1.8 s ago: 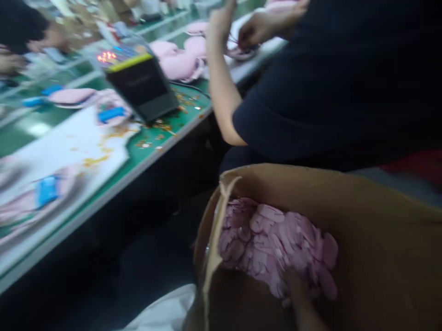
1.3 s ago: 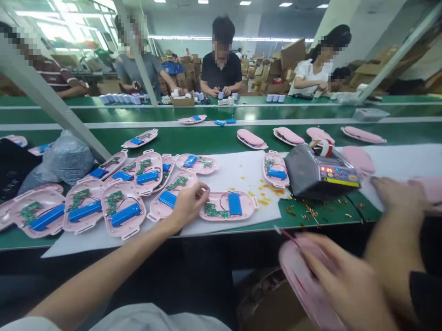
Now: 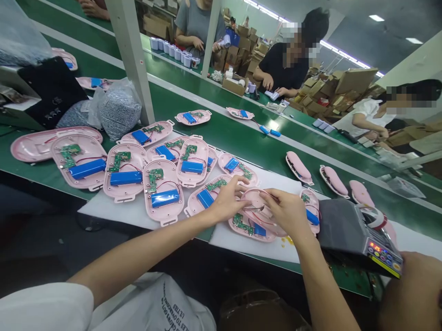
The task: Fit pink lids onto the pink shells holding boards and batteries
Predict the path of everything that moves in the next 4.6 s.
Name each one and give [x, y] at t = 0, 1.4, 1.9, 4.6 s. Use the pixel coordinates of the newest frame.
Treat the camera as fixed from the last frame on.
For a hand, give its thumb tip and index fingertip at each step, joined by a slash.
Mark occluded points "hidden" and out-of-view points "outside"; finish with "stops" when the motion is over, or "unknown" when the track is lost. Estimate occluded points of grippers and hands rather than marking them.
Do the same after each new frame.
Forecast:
pink lid with wires: [262, 209] [265, 208] [253, 201] hidden
left hand: [252, 205]/[248, 186] [259, 201]/[250, 202] [249, 201]/[250, 203] unknown
right hand: [262, 193]/[259, 199] [373, 269]/[370, 271] [256, 197]/[255, 201] outside

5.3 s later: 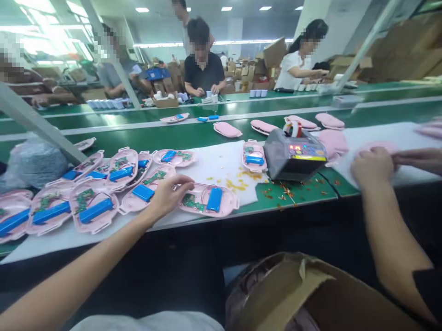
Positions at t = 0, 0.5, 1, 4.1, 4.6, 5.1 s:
pink lid with wires: hidden [193, 176] [182, 177] [196, 177] [195, 178] [187, 178]
pink shell with board and battery: [209, 200] [194, 203] stops
left hand: [194, 183]/[192, 185] [171, 173]/[174, 173] [176, 175]/[171, 169] [180, 175]/[170, 185] [181, 174]/[170, 185] unknown
right hand: [380, 135]/[372, 154] [185, 166]/[182, 167] [175, 172]/[183, 172] [286, 175]/[291, 189] [294, 191]/[303, 209] [300, 171]/[302, 176]

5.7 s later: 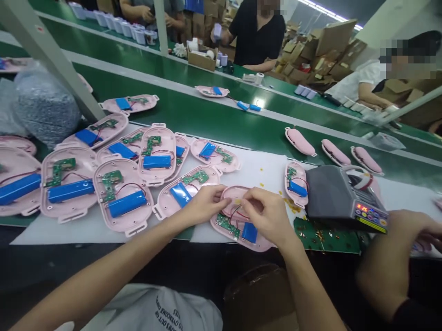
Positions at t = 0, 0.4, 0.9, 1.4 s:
right hand: [245, 202]/[245, 209] [233, 195]/[238, 202] [245, 193]/[247, 194] [247, 195]/[245, 197]

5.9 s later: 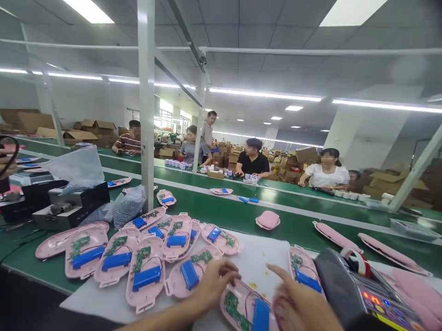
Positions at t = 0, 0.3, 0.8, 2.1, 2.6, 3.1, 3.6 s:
pink lid with wires: [287, 311] [249, 282] [264, 287] [245, 274] [236, 272] [237, 275] [235, 278]
left hand: [238, 276]/[237, 269] [230, 269]/[232, 276] [229, 266]/[233, 270] [234, 277]/[236, 264] [232, 275]/[238, 262] [231, 275]/[238, 264] [229, 277]/[237, 264]
right hand: [263, 282]/[249, 257] [248, 276]/[245, 252] [268, 275]/[267, 255] [241, 265]/[247, 247] [237, 262]/[240, 270] [233, 267]/[240, 275] [231, 268]/[236, 277]

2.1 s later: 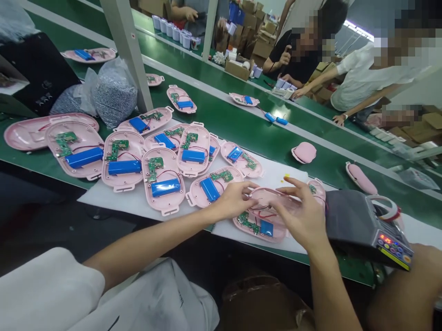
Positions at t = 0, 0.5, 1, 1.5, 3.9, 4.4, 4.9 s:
pink lid with wires: [274, 204] [263, 200] [261, 201] [260, 204] hidden hidden hidden
pink shell with board and battery: hidden hidden hidden hidden hidden [276, 232] [265, 233]
right hand: [273, 198]/[283, 180] [271, 195]/[269, 200] [259, 194]/[263, 200] [258, 196]/[259, 201] unknown

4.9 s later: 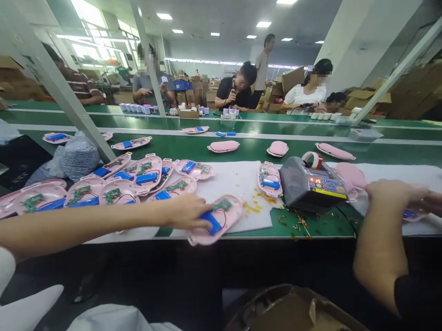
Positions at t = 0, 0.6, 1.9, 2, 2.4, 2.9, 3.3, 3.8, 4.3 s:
pink lid with wires: hidden [232, 206] [206, 189] [205, 190] [203, 189] [211, 191] [208, 191] [197, 189] [196, 189]
pink shell with board and battery: [216, 220] [206, 210] stops
left hand: [211, 233]/[212, 214] [197, 204]/[204, 204] [199, 188]/[197, 177] [198, 188]/[198, 179] [199, 185]/[200, 186] [203, 186]/[199, 187] [200, 186]/[198, 187] [193, 189]/[199, 186] [193, 192]/[200, 186]

